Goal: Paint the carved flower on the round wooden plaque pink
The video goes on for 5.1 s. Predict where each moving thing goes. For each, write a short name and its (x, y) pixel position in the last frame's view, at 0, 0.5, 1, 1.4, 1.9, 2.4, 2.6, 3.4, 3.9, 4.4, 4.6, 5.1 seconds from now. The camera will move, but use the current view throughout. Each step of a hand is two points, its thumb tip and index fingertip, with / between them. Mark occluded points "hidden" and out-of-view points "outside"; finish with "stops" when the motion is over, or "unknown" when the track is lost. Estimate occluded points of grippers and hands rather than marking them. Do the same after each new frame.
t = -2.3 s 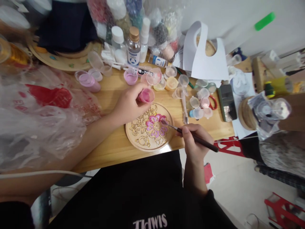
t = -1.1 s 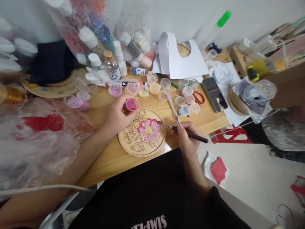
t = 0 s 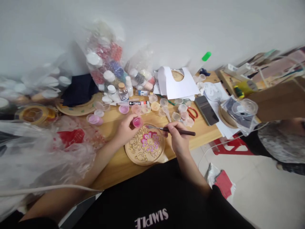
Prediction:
dark-handled palette knife: (172, 130) (161, 127) (162, 123) (170, 126) (180, 139) (178, 141) (179, 142) (179, 141) (179, 142) (179, 142) (177, 140) (176, 139)
right hand: (167, 124)/(167, 130) (152, 121)/(152, 126) (156, 117)/(158, 125) (169, 119)/(169, 127) (175, 134)/(174, 138) (172, 135)/(171, 140) (173, 136)/(172, 141) (173, 135)/(172, 140) (173, 136)/(172, 140) (173, 135)/(172, 141) (171, 134)/(170, 139) (170, 134)/(169, 139)

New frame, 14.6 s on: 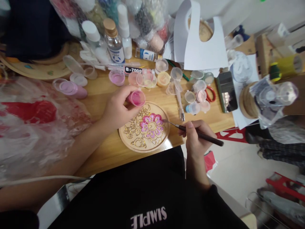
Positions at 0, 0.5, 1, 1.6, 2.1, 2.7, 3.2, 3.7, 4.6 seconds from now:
dark-handled palette knife: (193, 131) (194, 131) (192, 130) (192, 129) (191, 128) (198, 125) (184, 117) (170, 104) (184, 108)
right hand: (187, 121)/(184, 131) (188, 122)/(185, 131) (186, 119)/(182, 129) (186, 119)/(182, 128) (185, 118)/(181, 128) (194, 115)/(190, 125) (178, 106)/(175, 113) (155, 95)/(158, 105) (184, 99)/(184, 112)

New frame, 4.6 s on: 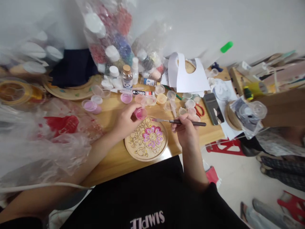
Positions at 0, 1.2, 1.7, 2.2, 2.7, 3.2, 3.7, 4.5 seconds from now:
dark-handled palette knife: (178, 122) (187, 144) (186, 143) (186, 143) (188, 142) (188, 142) (187, 142) (198, 136)
right hand: (178, 115)/(179, 124) (179, 137)/(180, 143) (178, 135)/(178, 142) (178, 134)/(178, 141) (180, 134)/(180, 142) (181, 134)/(181, 142) (180, 134)/(180, 142) (195, 128)/(195, 138)

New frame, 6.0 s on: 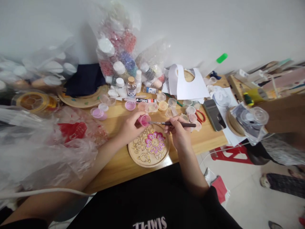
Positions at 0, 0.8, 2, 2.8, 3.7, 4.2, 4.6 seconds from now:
dark-handled palette knife: (173, 123) (190, 145) (191, 147) (191, 148) (189, 146) (189, 146) (191, 148)
right hand: (168, 117)/(170, 125) (188, 139)/(189, 146) (186, 140)/(187, 146) stops

